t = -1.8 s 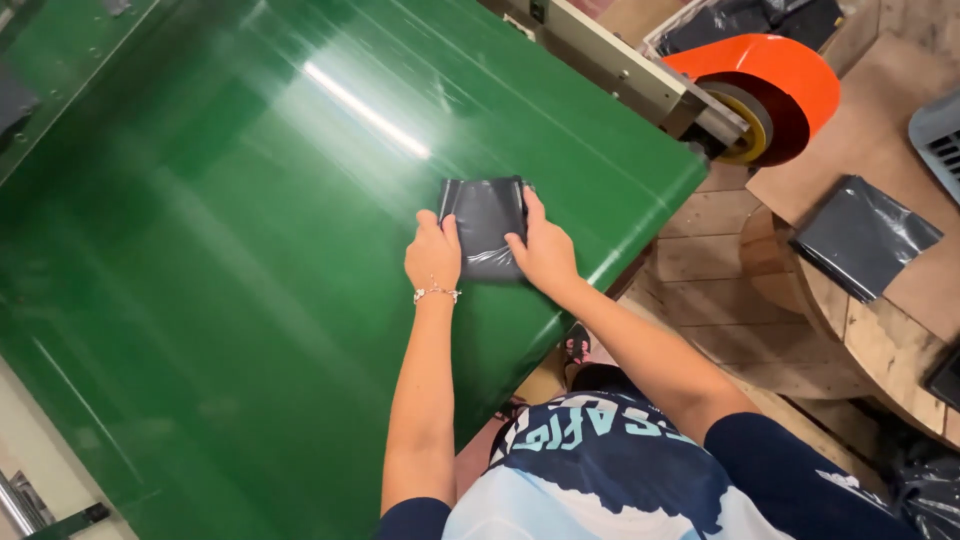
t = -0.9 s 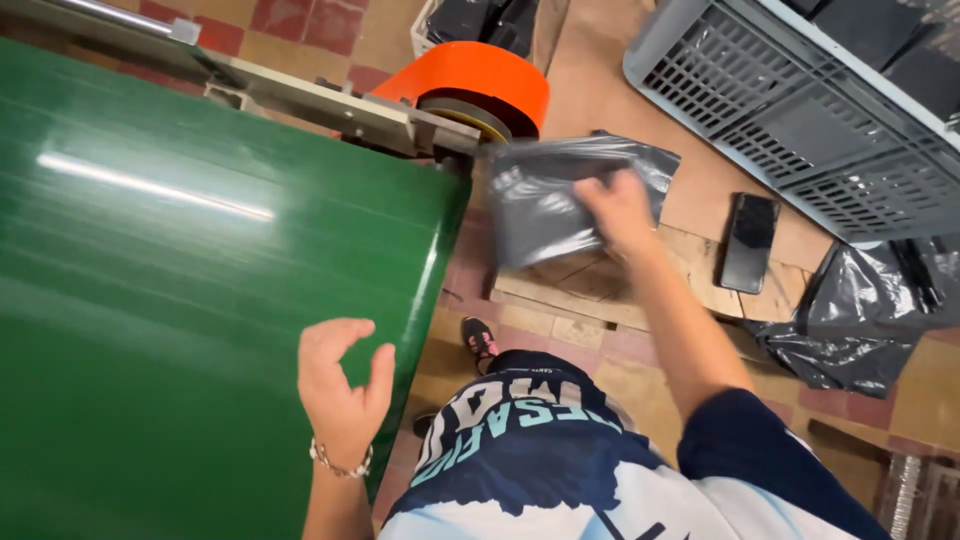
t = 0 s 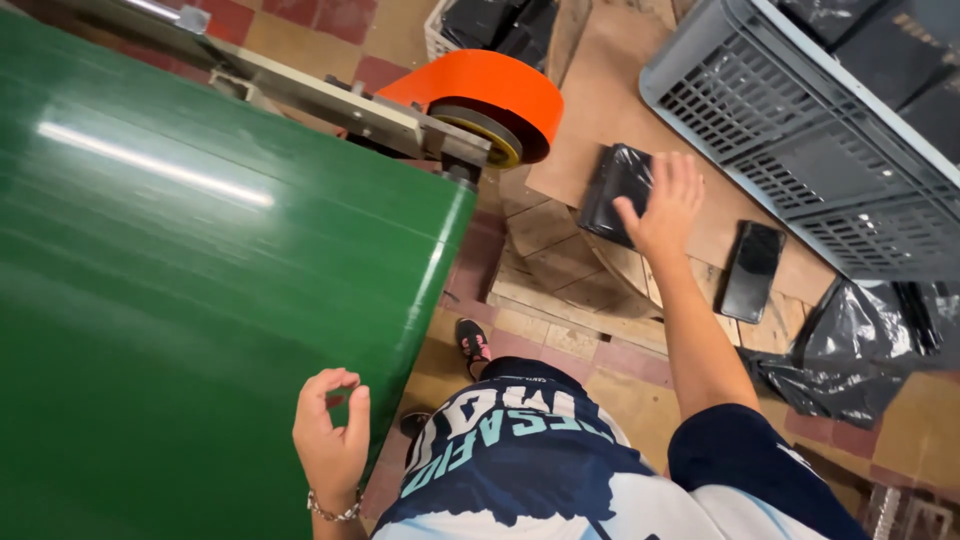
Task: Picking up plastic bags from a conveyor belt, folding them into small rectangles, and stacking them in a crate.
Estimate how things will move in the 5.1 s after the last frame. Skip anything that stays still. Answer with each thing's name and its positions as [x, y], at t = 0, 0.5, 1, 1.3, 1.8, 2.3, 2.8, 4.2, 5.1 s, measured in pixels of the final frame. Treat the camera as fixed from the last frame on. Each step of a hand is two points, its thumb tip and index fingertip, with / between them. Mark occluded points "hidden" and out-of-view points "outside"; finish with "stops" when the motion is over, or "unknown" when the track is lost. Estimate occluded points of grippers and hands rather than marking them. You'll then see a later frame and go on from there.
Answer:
black plastic bag: hidden hidden outside outside outside outside outside [151, 336] [217, 334]
left hand: [358, 387]/[348, 373] [350, 428]/[340, 413] [296, 517]/[279, 504] outside outside outside/[274, 525] [325, 537]/[302, 520] [325, 443]/[312, 442] [77, 387]/[78, 390]
right hand: [622, 195]/[662, 156] [585, 204]/[615, 151] [550, 192]/[563, 166] [340, 370]/[333, 359] [258, 493]/[240, 480] [263, 470]/[252, 459] [314, 372]/[309, 348] [322, 286]/[324, 240] [151, 225]/[177, 205]

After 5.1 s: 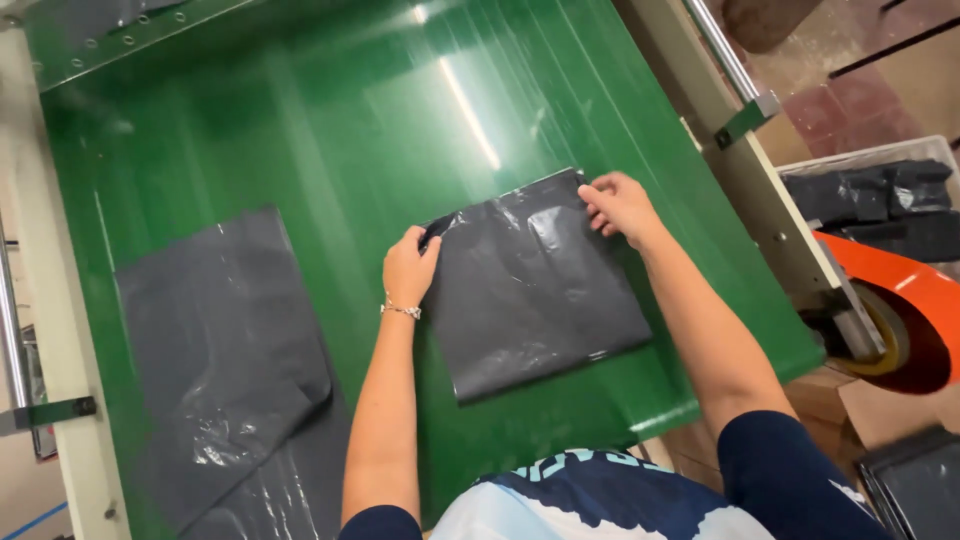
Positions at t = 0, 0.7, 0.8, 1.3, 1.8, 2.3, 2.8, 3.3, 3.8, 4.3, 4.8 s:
black plastic bag: [537, 285] [525, 310] [519, 320] [534, 325] [527, 327] [561, 340] [579, 335] [567, 341] stops
black plastic bag: [233, 382] [233, 382] [233, 382] [233, 382] [233, 382] [233, 382] [233, 382] [277, 375] [291, 377] [292, 392] [306, 395]
left hand: [438, 238]/[429, 238] [421, 276]/[477, 273] [400, 288]/[455, 283] [453, 341]/[427, 318] [509, 379]/[475, 326] [552, 412]/[538, 406] [546, 321]/[527, 321] [234, 371]/[228, 358] [213, 445]/[208, 446] outside outside
right hand: [578, 186]/[593, 183] [568, 238]/[574, 237] [589, 285]/[593, 284] [614, 346]/[619, 333] [562, 315]/[585, 265] [538, 413]/[529, 400] [609, 355]/[603, 353] [613, 400]/[610, 388] [371, 500]/[356, 463] outside/[324, 530] outside/[333, 531]

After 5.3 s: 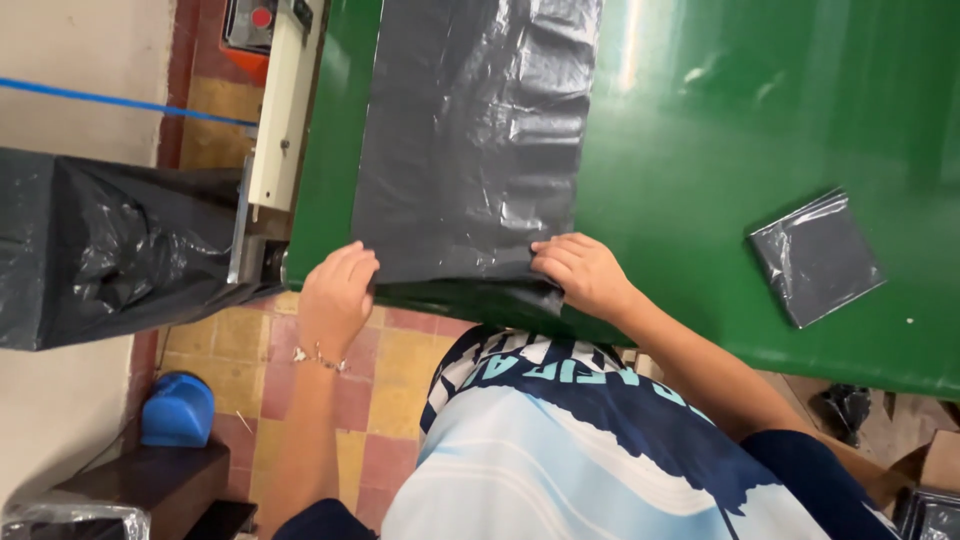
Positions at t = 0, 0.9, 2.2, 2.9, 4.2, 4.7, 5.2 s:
black plastic bag: [477, 138] [494, 112] [478, 170] [522, 207] [816, 253] [807, 267] [875, 320]
left hand: [364, 278]/[376, 265] [406, 20]/[388, 25] [382, 155]/[360, 126] [504, 243]/[492, 252] [801, 216]/[776, 205] [809, 236]/[789, 212] [866, 287]/[877, 275]
right hand: [541, 274]/[530, 267] [575, 40]/[578, 43] [567, 201]/[558, 201] [503, 275]/[482, 263] [845, 291]/[921, 287] [839, 298]/[898, 289] [912, 341]/outside

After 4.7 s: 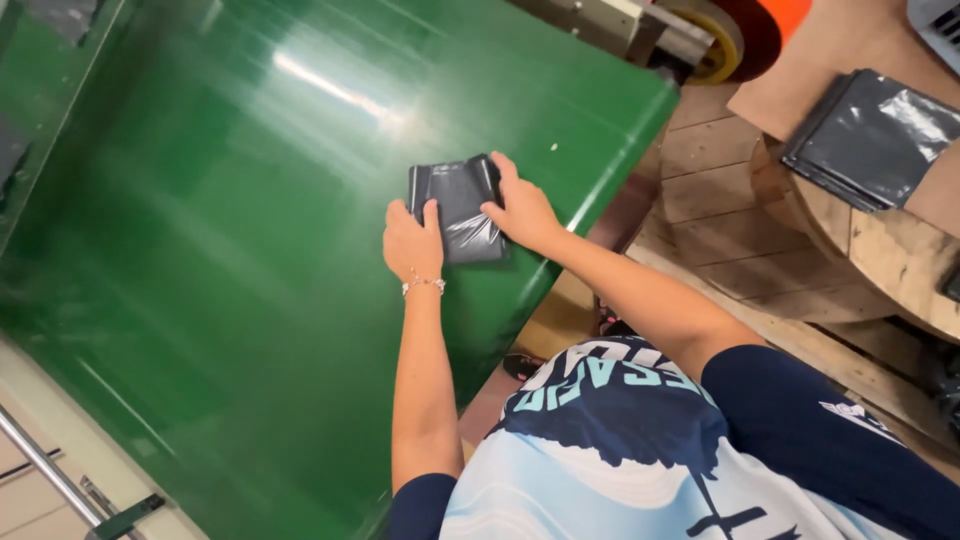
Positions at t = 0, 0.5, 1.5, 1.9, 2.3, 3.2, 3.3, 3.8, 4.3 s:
black plastic bag: [458, 212] [492, 205] [868, 146] [866, 140] [856, 143] stops
left hand: [430, 202]/[406, 209] [466, 197]/[447, 199] [810, 157]/[800, 134] [805, 156]/[792, 138] [818, 144]/[812, 120] [798, 203]/[795, 195] [772, 236]/[769, 232] [487, 349]/[496, 343] [415, 434]/[417, 430]
right hand: [480, 210]/[493, 156] [504, 202]/[499, 127] [916, 141]/[944, 137] [891, 159]/outside [830, 121]/[856, 84] [824, 113]/[870, 73] [826, 111]/[867, 72] [635, 181]/[638, 162] [434, 283]/[428, 261]

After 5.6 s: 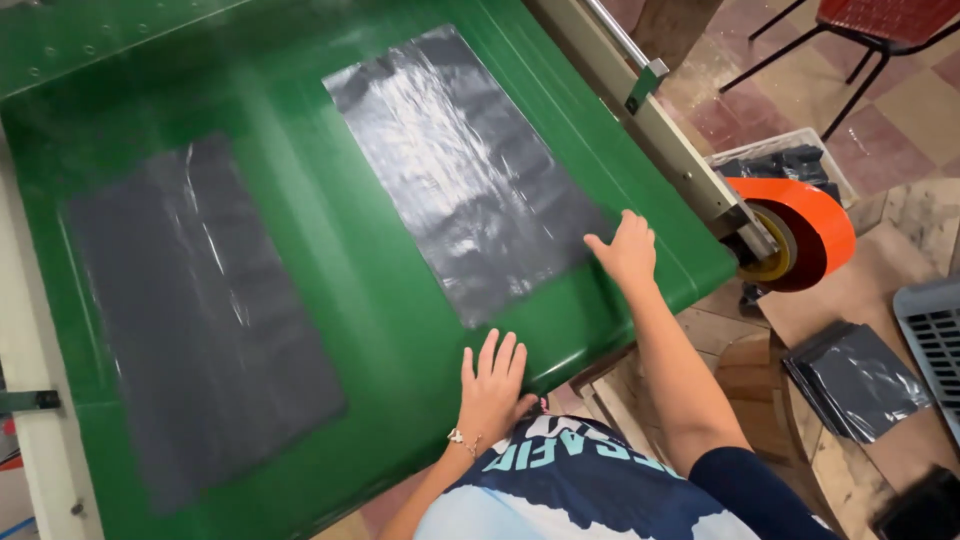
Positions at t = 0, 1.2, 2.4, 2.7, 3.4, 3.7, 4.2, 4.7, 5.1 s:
black plastic bag: [465, 177] [496, 237] [488, 230] [487, 247] [500, 252] [527, 279] [542, 259] [531, 258] [531, 258]
black plastic bag: [202, 318] [202, 318] [202, 318] [202, 318] [202, 318] [202, 318] [202, 318] [202, 318] [206, 387]
left hand: [532, 398]/[521, 350] [418, 244]/[411, 240] [421, 208]/[459, 211] [384, 234]/[434, 229] [463, 315]/[460, 315] [516, 281]/[517, 293] [503, 249]/[487, 255] [411, 455]/[352, 436] [370, 485]/[323, 462]
right hand: [586, 241]/[627, 219] [584, 208]/[595, 205] [517, 157]/[514, 142] [567, 234]/[560, 231] [519, 311]/[497, 277] [526, 339]/[508, 325] [573, 274]/[572, 282] [426, 407]/[402, 379] [350, 442]/[322, 406]

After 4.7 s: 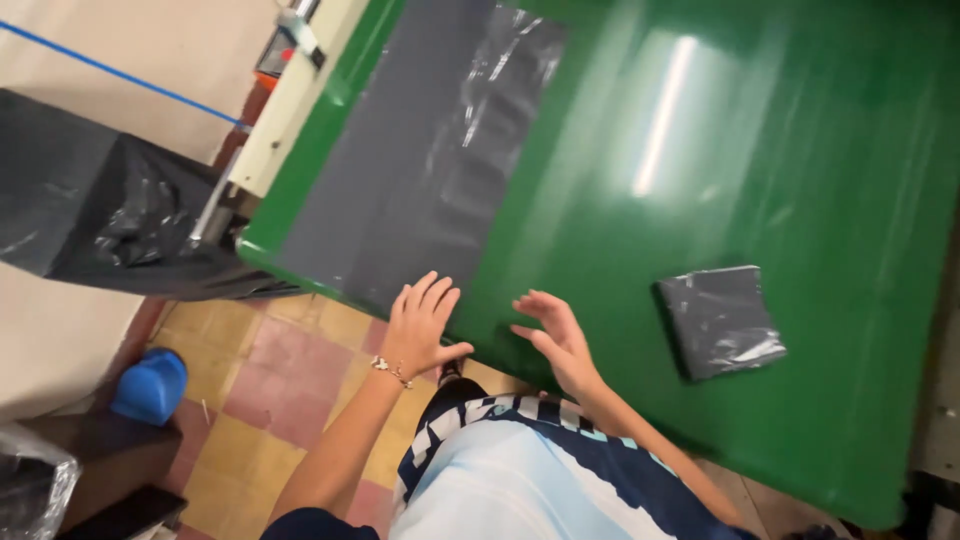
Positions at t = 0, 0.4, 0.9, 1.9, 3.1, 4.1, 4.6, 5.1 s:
black plastic bag: [427, 158] [432, 157] [432, 152] [484, 152] [462, 171] [462, 215] [487, 212] [599, 274]
left hand: [480, 347]/[459, 291] [434, 332]/[425, 284] [372, 284]/[378, 264] [414, 40]/[416, 38] [356, 88]/[390, 109] [440, 165]/[437, 207] [464, 177]/[444, 168] [585, 241]/[572, 225]
right hand: [532, 332]/[534, 294] [461, 294]/[465, 249] [455, 284]/[429, 251] [543, 119]/[558, 102] [499, 187]/[493, 184] [446, 249]/[439, 241] [492, 227]/[489, 227] [599, 300]/[654, 296]

